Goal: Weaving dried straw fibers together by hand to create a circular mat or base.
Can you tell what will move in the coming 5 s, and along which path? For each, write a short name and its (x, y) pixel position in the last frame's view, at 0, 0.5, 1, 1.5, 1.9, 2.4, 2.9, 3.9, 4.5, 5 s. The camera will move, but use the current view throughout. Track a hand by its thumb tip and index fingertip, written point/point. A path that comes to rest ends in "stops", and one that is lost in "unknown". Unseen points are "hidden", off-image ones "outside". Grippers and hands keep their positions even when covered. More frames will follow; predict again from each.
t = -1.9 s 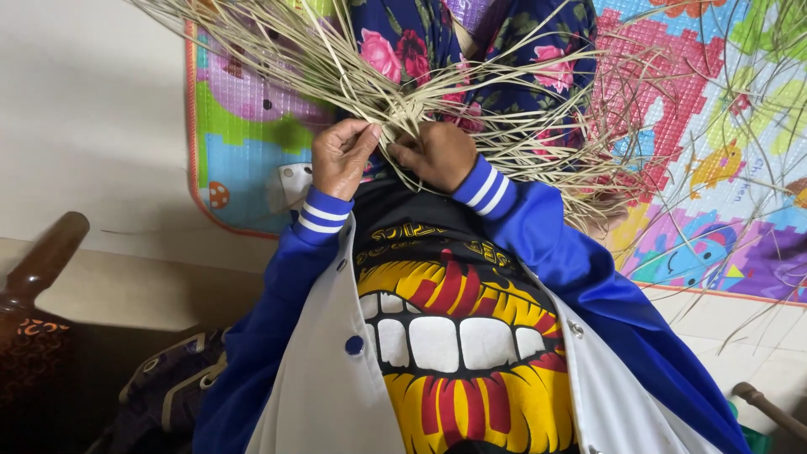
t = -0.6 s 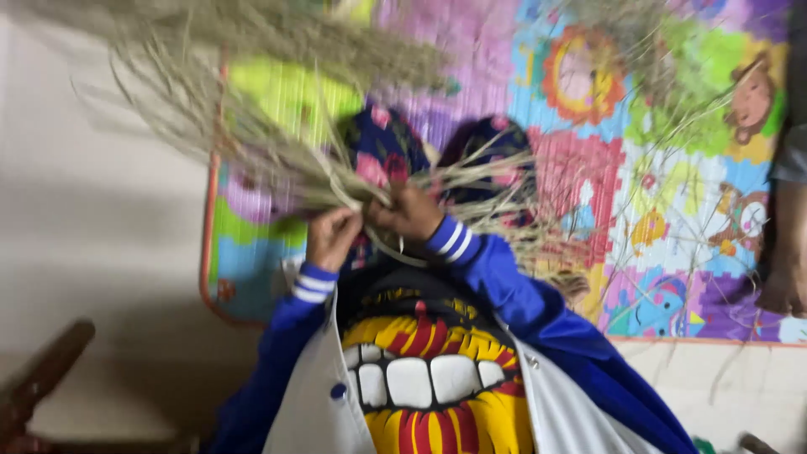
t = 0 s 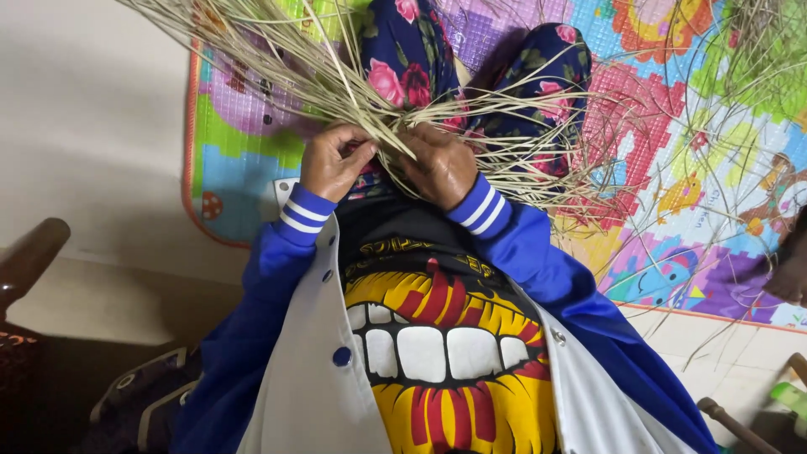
partly woven bundle of dried straw: (393, 126) (391, 124) (386, 116) (383, 116) (376, 105) (365, 107) (368, 109) stops
right hand: (397, 156)/(393, 143) (391, 154)/(395, 141) (378, 135)/(381, 132) (375, 140)/(398, 143) (368, 119)/(372, 120) (359, 124)/(353, 112) (371, 109)/(369, 103) (378, 120)/(387, 115) (383, 132)/(380, 122) (380, 118)/(385, 113)

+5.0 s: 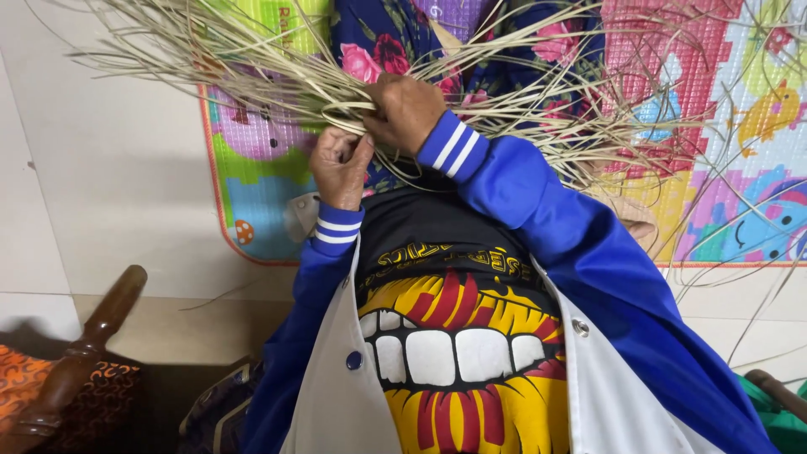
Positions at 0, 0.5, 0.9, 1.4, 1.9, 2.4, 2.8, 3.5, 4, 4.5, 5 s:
partly woven bundle of dried straw: (363, 106) (359, 107) (365, 109) (365, 110) (380, 115) (380, 120) (391, 114) (401, 112) (393, 111) (370, 111) (373, 110)
left hand: (369, 140)/(359, 141) (366, 138)/(361, 138) (369, 136)/(367, 137) (371, 137)/(368, 134) (369, 132)/(361, 134) (368, 134)/(369, 138) (373, 136)/(376, 140) (382, 132)/(379, 141) (383, 133)/(377, 141) (381, 141)/(372, 140) (376, 135)/(373, 148)
right hand: (372, 111)/(375, 106) (367, 126)/(357, 115) (370, 124)/(355, 111) (377, 126)/(374, 117) (383, 151)/(392, 139) (378, 156)/(385, 152) (399, 139)/(400, 127) (396, 147)/(406, 143) (379, 134)/(393, 127) (371, 127)/(363, 113) (377, 132)/(375, 119)

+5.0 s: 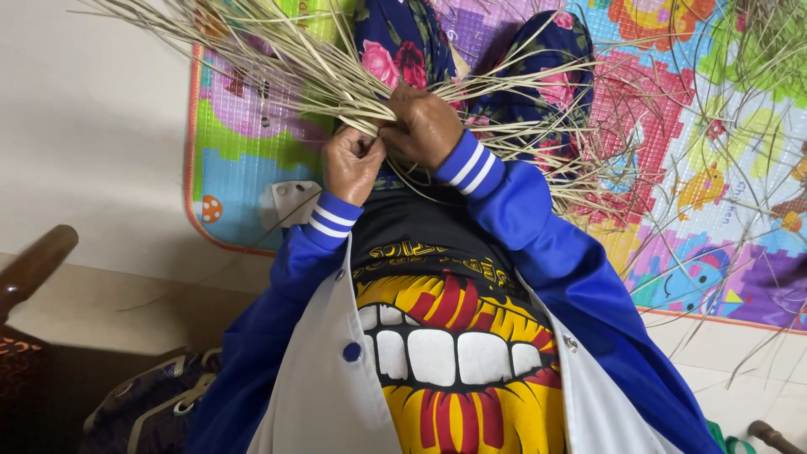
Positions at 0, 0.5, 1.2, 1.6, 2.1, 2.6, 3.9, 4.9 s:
partly woven bundle of dried straw: (383, 111) (387, 113) (412, 127) (418, 126) (414, 125) (420, 118) (422, 121) (427, 133)
left hand: (380, 135)/(375, 147) (386, 136)/(384, 139) (392, 133)/(384, 145) (396, 141)/(394, 143) (394, 142)/(391, 139) (401, 142)/(396, 131) (399, 138)/(385, 157) (397, 135)/(397, 140)
right hand: (383, 133)/(384, 120) (380, 131)/(386, 121) (412, 173)/(417, 165) (411, 154)/(427, 147) (399, 147)/(418, 145) (422, 131)/(433, 125) (404, 153)/(416, 145) (479, 175)/(467, 183)

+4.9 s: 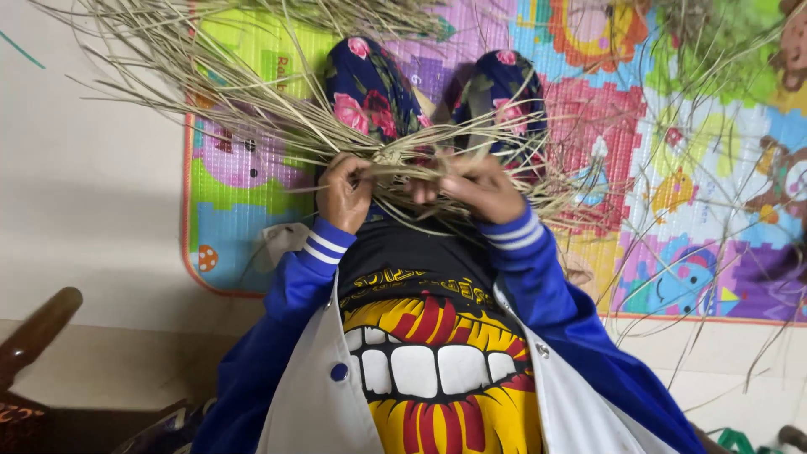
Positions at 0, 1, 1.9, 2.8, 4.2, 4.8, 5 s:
partly woven bundle of dried straw: (393, 161) (384, 156) (378, 162) (372, 171) (366, 174) stops
left hand: (371, 168)/(371, 172) (373, 166)/(362, 178) (294, 122)/(289, 122) (351, 195)/(350, 194) (360, 193)/(350, 188) (367, 188)/(356, 193) (370, 189)/(361, 200)
right hand: (439, 189)/(432, 199) (690, 129)/(718, 130) (373, 185)/(388, 195) (389, 165)/(397, 164) (380, 178)/(372, 169) (372, 173)/(368, 170) (374, 172)/(371, 170)

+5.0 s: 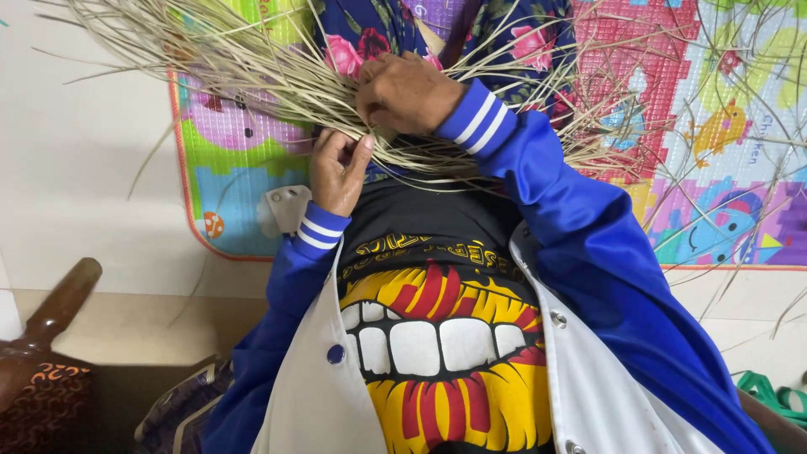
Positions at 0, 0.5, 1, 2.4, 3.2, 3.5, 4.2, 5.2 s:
partly woven bundle of dried straw: (363, 124) (364, 122) (358, 118) (358, 119) (363, 123) (363, 125) (376, 116) (377, 115)
left hand: (370, 140)/(360, 153) (363, 137)/(367, 133) (364, 135)/(357, 130) (336, 131)/(319, 113) (351, 153)/(344, 155) (349, 155)/(350, 156) (354, 155)/(353, 155) (356, 150)/(360, 140)
right hand: (376, 119)/(372, 117) (374, 116)/(368, 118) (369, 123)/(369, 115) (372, 131)/(360, 121) (374, 132)/(360, 128) (376, 131)/(361, 127) (361, 150)/(359, 146) (366, 154)/(370, 148)

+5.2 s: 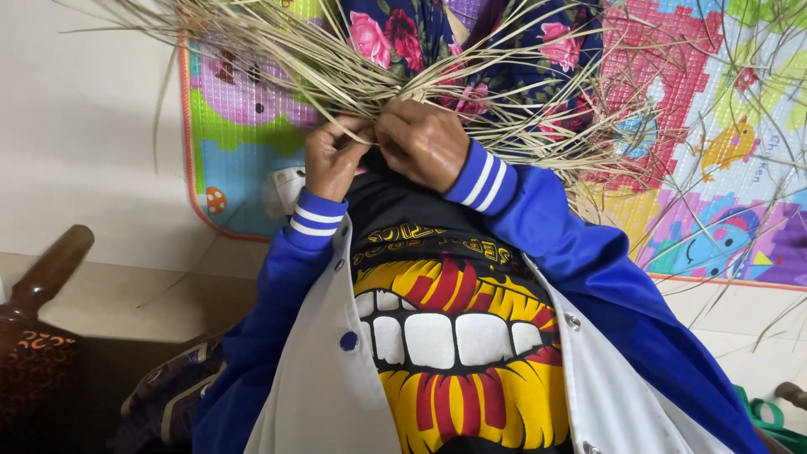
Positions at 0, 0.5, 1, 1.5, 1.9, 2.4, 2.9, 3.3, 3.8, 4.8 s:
partly woven bundle of dried straw: (396, 101) (398, 100) (398, 108) (401, 105) (393, 94) (382, 100) (379, 94) (382, 95) (391, 102) (392, 100)
right hand: (381, 141)/(386, 134) (374, 158)/(387, 152) (396, 149)/(399, 143) (390, 141)/(393, 140) (376, 127)/(387, 125) (382, 123)/(384, 113) (390, 106)/(391, 104) (374, 122)/(378, 115) (381, 150)/(393, 147) (367, 136)/(371, 136)

